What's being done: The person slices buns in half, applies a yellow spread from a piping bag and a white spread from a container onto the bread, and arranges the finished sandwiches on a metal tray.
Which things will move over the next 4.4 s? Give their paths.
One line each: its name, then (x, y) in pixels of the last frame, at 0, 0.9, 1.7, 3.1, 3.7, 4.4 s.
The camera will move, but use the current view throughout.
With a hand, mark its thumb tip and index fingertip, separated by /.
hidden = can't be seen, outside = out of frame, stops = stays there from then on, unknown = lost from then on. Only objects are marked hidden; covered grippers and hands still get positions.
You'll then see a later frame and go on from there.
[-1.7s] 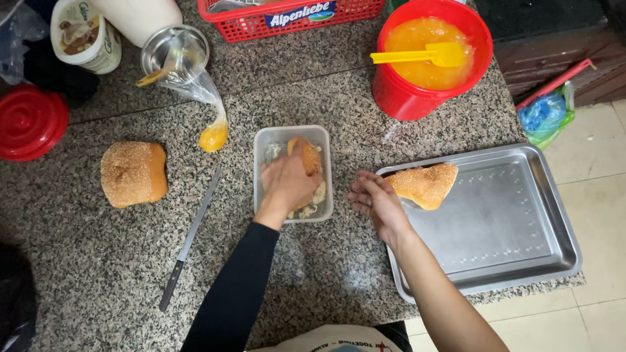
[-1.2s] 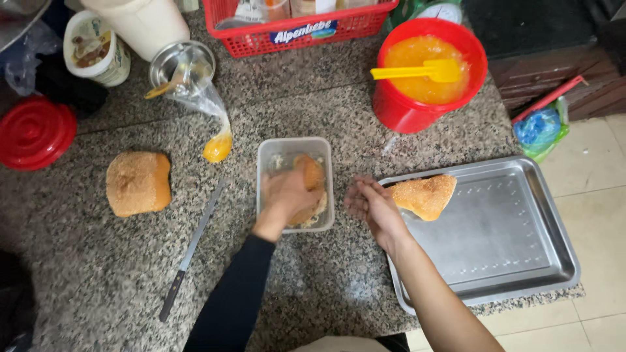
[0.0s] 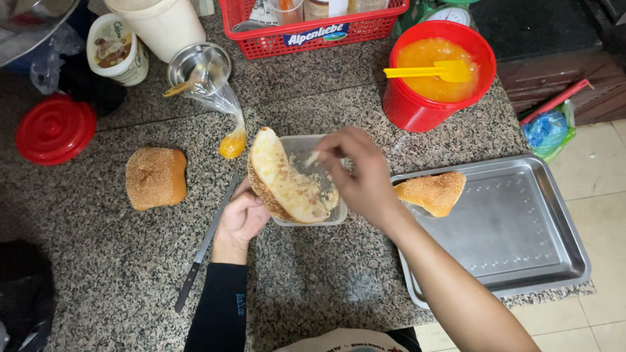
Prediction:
triangular sesame bun half: (282, 181) (272, 188) (269, 187) (269, 187) (331, 195) (445, 195)
left hand: (258, 200)/(274, 164) (248, 207)/(265, 167) (247, 209)/(264, 169) (241, 209)/(263, 165) (301, 212)/(320, 168) (434, 215)/(441, 167)
right hand: (324, 160)/(320, 151) (320, 187)/(311, 178) (297, 208)/(305, 189) (291, 211)/(275, 184) (347, 239)/(325, 199) (600, 207)/(514, 174)

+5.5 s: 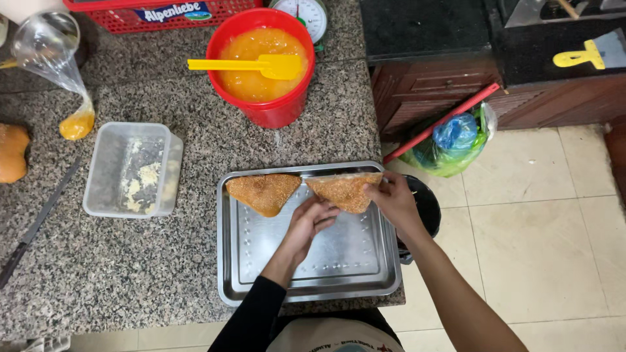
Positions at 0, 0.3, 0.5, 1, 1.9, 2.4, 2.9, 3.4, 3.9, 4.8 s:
triangular sesame bun half: (345, 191) (347, 190) (348, 189) (340, 179) stops
sesame bun with sausage filling: (12, 153) (12, 153) (12, 153) (12, 153) (12, 153) (11, 135) outside (19, 211) (54, 216) outside
long knife with dark handle: (41, 217) (41, 217) (41, 217) (41, 217) (41, 217) (41, 217) (41, 217) (41, 217) (41, 217) (31, 232)
clear plastic container of white spread: (133, 170) (133, 170) (133, 170) (133, 170) (133, 170) (133, 170) (114, 156) (116, 143) (98, 150) (98, 150)
left hand: (323, 206)/(328, 197) (318, 196)/(329, 197) (318, 193)/(332, 195) (269, 199)/(279, 203) outside/(13, 185) outside outside (10, 217)/(26, 203) (44, 224)/(55, 215) (21, 251)/(35, 255)
right hand: (367, 186)/(381, 173) (367, 181)/(381, 179) (368, 178)/(380, 179) (330, 138)/(333, 154) (5, 161)/(19, 155) (15, 189)/(28, 179) (80, 194)/(62, 167) (98, 184)/(78, 162) (69, 236)/(62, 222) (106, 235)/(124, 222)

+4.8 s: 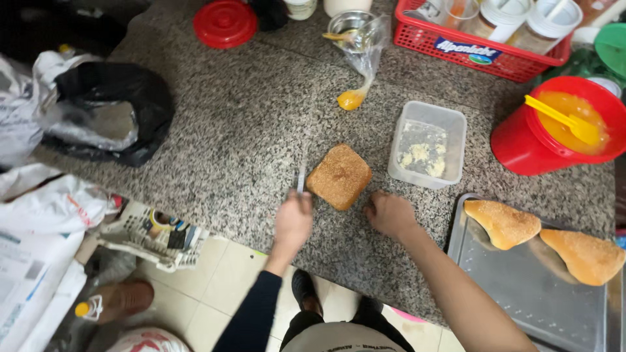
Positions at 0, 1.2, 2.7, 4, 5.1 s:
long knife with dark handle: (301, 178) (341, 176) (343, 175) (343, 172) (342, 179)
left hand: (306, 192)/(299, 198) (346, 206)/(335, 204) (350, 207)/(341, 211) (352, 209)/(350, 223) (351, 216)/(346, 225)
right hand: (366, 209)/(377, 205) (365, 209)/(363, 192) (347, 196)/(344, 161) stops

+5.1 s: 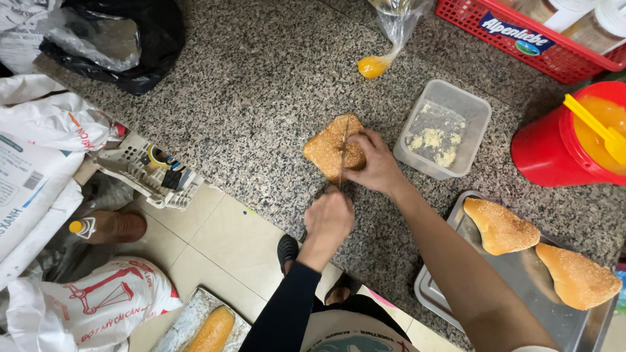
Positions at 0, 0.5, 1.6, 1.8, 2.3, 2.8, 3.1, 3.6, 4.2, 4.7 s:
long knife with dark handle: (343, 156) (343, 149) (341, 161) (341, 162) (340, 168) (339, 162) (339, 169) (338, 165) (335, 179) (337, 170)
left hand: (344, 196)/(337, 204) (345, 182)/(340, 191) (345, 195)/(338, 199) (344, 190)/(337, 193) (346, 203)/(338, 210) (342, 182)/(340, 192) (348, 203)/(335, 209) (340, 190)/(334, 195) (339, 212)/(328, 212) (340, 201)/(328, 203)

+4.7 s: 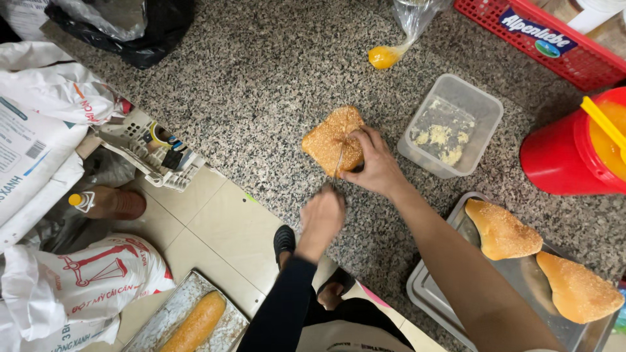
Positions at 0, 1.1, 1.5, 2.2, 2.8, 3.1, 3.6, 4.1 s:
sesame bun with sausage filling: (334, 142) (334, 139) (333, 141) (334, 142) (336, 147) (361, 137) (391, 90) (408, 90)
long knife with dark handle: (338, 164) (331, 188) (330, 195) (326, 211) (276, 148) (276, 104) (279, 113) (279, 113)
left hand: (340, 197)/(327, 197) (333, 231)/(319, 225) (332, 239)/(322, 240) (324, 269)/(313, 266) (256, 194)/(247, 183) (250, 131)/(242, 125) (310, 105)/(309, 89) (367, 119)/(379, 82)
right hand: (341, 178)/(349, 133) (343, 179)/(352, 132) (343, 179)/(351, 133) (339, 178)/(354, 125) (350, 139)/(370, 135) (362, 134)/(382, 123) (411, 104)/(403, 89) (421, 110)/(415, 86)

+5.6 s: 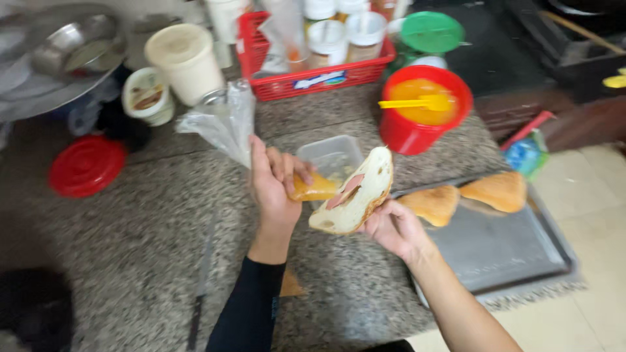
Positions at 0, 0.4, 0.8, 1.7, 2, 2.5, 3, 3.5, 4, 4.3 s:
sesame bun with sausage filling: (354, 193) (409, 201) (420, 199) (414, 184) (416, 180) (415, 175) (412, 175) (394, 172) (275, 180) (256, 188)
piping bag of yellow spread: (298, 183) (406, 174) (459, 184) (422, 195) (416, 199) (401, 215) (361, 209) (315, 223) (175, 266) (146, 288)
left hand: (248, 140)/(274, 176) (342, 128)/(378, 171) (404, 156)/(431, 191) (388, 176)/(412, 196) (375, 184)/(405, 206) (358, 201)/(390, 226) (299, 196)/(343, 219) (240, 211)/(293, 226) (110, 270)/(133, 274) (89, 293)/(106, 294)
right hand: (379, 210)/(358, 188) (436, 219)/(410, 185) (436, 219)/(409, 185) (423, 214)/(400, 184) (426, 209)/(400, 176) (431, 203)/(401, 169) (431, 200)/(399, 169) (419, 195)/(383, 163) (298, 177)/(277, 168) (261, 177)/(254, 176)

